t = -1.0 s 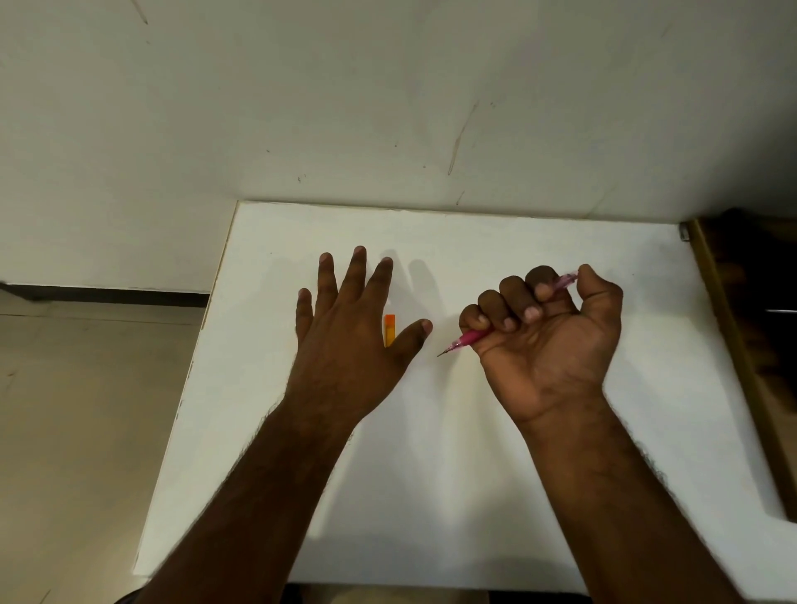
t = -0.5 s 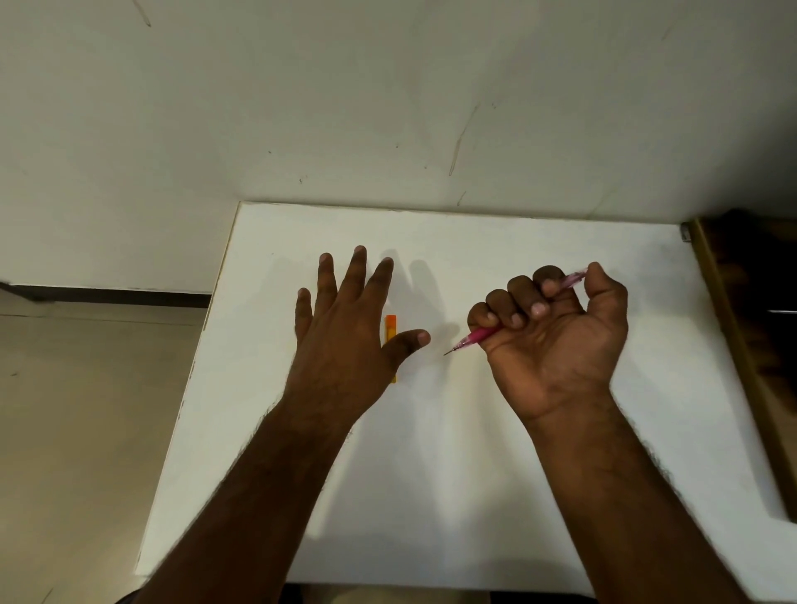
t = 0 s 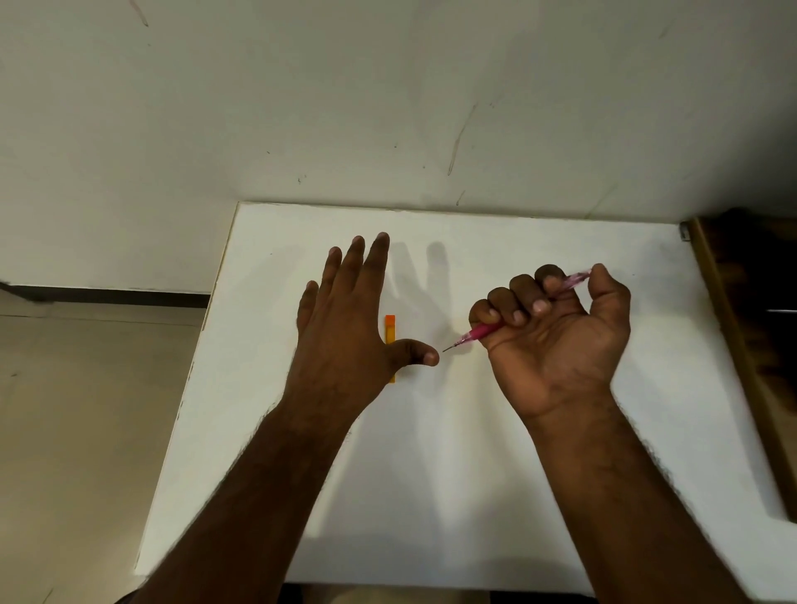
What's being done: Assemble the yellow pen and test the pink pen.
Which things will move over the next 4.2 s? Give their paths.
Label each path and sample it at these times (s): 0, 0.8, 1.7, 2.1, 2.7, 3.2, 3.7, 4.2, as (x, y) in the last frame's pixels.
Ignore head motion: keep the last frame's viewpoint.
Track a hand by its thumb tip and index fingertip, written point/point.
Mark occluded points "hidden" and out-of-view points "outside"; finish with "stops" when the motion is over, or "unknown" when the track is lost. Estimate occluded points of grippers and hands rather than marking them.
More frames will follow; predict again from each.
pink pen: (519, 310) (520, 312) (517, 315) (516, 315) (515, 308) (464, 315) (455, 352) (451, 357)
left hand: (447, 353)/(376, 231) (450, 355)/(378, 231) (451, 353)/(381, 236) (452, 351)/(384, 240) (406, 346)/(395, 285) (401, 349)/(395, 303) stops
right hand: (581, 266)/(546, 293) (583, 268)/(554, 296) (578, 273)/(553, 300) (574, 271)/(546, 298) (578, 269)/(539, 285) (461, 288)/(462, 283) (427, 325)/(459, 311) (418, 333)/(454, 311)

